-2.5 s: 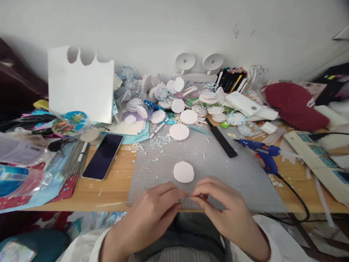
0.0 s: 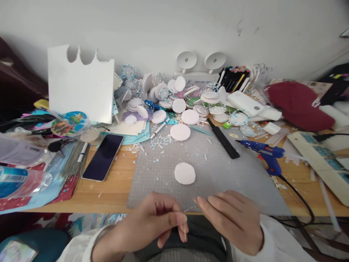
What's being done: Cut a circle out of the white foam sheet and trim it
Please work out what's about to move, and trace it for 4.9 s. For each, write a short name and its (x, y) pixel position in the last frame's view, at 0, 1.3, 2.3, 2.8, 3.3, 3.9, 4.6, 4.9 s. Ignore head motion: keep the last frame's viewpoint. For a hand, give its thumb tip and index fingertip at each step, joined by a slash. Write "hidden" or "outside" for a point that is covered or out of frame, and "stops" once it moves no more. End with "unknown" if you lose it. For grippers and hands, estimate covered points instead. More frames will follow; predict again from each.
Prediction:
thin metal wire: (190, 207) (193, 204) (218, 225) (273, 223) (225, 196) (179, 177) (176, 145) (178, 145)
left hand: (189, 216)/(185, 236) (185, 219)/(194, 205) outside/(179, 258) unknown
right hand: (204, 205)/(196, 201) (199, 201)/(201, 206) (226, 225)/(224, 234) (301, 239)/(295, 243) (246, 201)/(242, 211) (189, 174)/(188, 180) (186, 151)/(181, 145) (195, 140)/(183, 148)

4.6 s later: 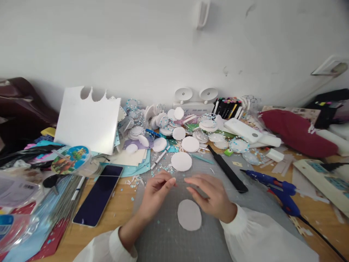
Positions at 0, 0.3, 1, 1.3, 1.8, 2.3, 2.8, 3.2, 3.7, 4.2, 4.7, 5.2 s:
thin metal wire: (180, 182) (181, 184) (181, 192) (186, 193) (187, 189) (185, 192) (179, 196) (186, 186) (183, 186) (184, 187) (185, 185) (188, 186)
left hand: (176, 179)/(176, 189) (175, 183)/(178, 190) (175, 185)/(174, 198) (176, 199)/(182, 206) (182, 207)/(183, 191) (181, 201)/(179, 192) (173, 182)/(169, 198) (181, 193)/(174, 172) (176, 186)/(178, 177) (176, 185)/(176, 185) (178, 190)/(178, 197) (182, 197)/(181, 186)
right hand: (191, 189)/(185, 183) (199, 179)/(187, 186) (190, 193)/(188, 194) (193, 192)/(191, 193) (195, 193)/(197, 203) (192, 197)/(191, 198) (188, 199)/(185, 196) (196, 187)/(194, 192) (194, 191)/(189, 192) (193, 190)/(189, 191) (196, 187)/(193, 188) (194, 187)/(199, 198)

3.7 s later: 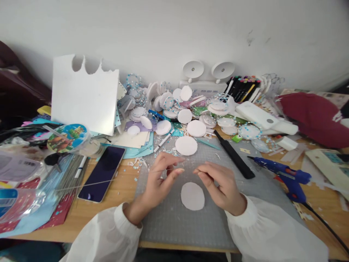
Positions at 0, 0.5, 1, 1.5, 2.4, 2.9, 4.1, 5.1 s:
thin metal wire: (189, 170) (189, 171) (191, 170) (194, 170) (186, 176) (190, 174) (188, 178) (190, 173)
left hand: (181, 170)/(184, 161) (181, 169)/(182, 169) (184, 174)/(184, 181) (188, 180)/(187, 170) (179, 166)/(172, 174) (180, 168)/(174, 176) (179, 173)/(179, 175) (180, 172)/(181, 166)
right hand: (201, 175)/(195, 176) (200, 174)/(195, 175) (202, 171)/(199, 172) (200, 171)/(205, 182) (193, 181)/(193, 185) (199, 175)/(192, 175) (197, 186)/(198, 182) (200, 176)/(210, 181)

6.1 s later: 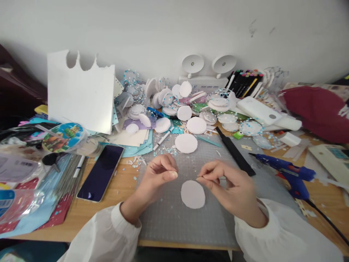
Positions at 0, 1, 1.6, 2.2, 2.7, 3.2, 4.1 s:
thin metal wire: (189, 175) (192, 170) (192, 167) (188, 165) (197, 180) (195, 183) (187, 170)
left hand: (176, 175)/(170, 175) (181, 169)/(179, 168) (182, 168)/(180, 168) (177, 160)/(172, 165) (185, 183)/(185, 176) (186, 186)/(183, 182) (175, 163)/(170, 166)
right hand: (201, 178)/(208, 185) (200, 172)/(206, 174) (201, 166)/(205, 170) (202, 171)/(198, 173) (206, 180)/(212, 182) (204, 184)/(210, 184) (201, 176)/(201, 177)

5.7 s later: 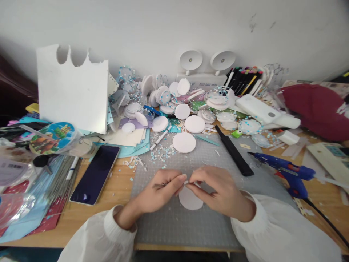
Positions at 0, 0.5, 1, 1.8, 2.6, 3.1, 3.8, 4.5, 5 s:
left hand: (185, 176)/(173, 194) (185, 173)/(175, 192) (182, 169)/(171, 190) (184, 178)/(184, 180) (184, 176)/(184, 181) (184, 175)/(180, 182) (183, 179)/(188, 178) (181, 179)/(180, 174) (175, 181)/(177, 176)
right hand: (190, 185)/(192, 187) (193, 182)/(191, 187) (191, 183)/(189, 184) (194, 177)/(192, 177) (193, 180)/(193, 176) (192, 180)/(190, 182) (196, 185)/(197, 187) (194, 179)/(197, 186) (198, 184)/(203, 196)

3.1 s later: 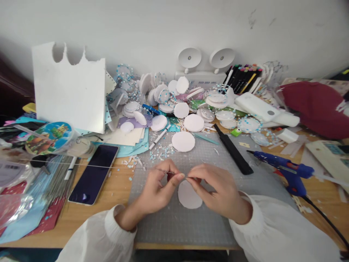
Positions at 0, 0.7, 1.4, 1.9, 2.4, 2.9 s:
thin metal wire: (185, 177) (189, 182) (187, 180) (188, 184) (190, 185) (187, 182)
left hand: (182, 174)/(179, 182) (182, 179)/(187, 177) (179, 178)/(179, 173) (173, 181)/(176, 176) (188, 188)/(187, 188) (185, 182)/(179, 186)
right hand: (191, 179)/(189, 181) (194, 184)/(195, 187) (193, 178)/(196, 185) (196, 184)/(202, 195) (190, 180)/(193, 189) (188, 182)/(192, 186)

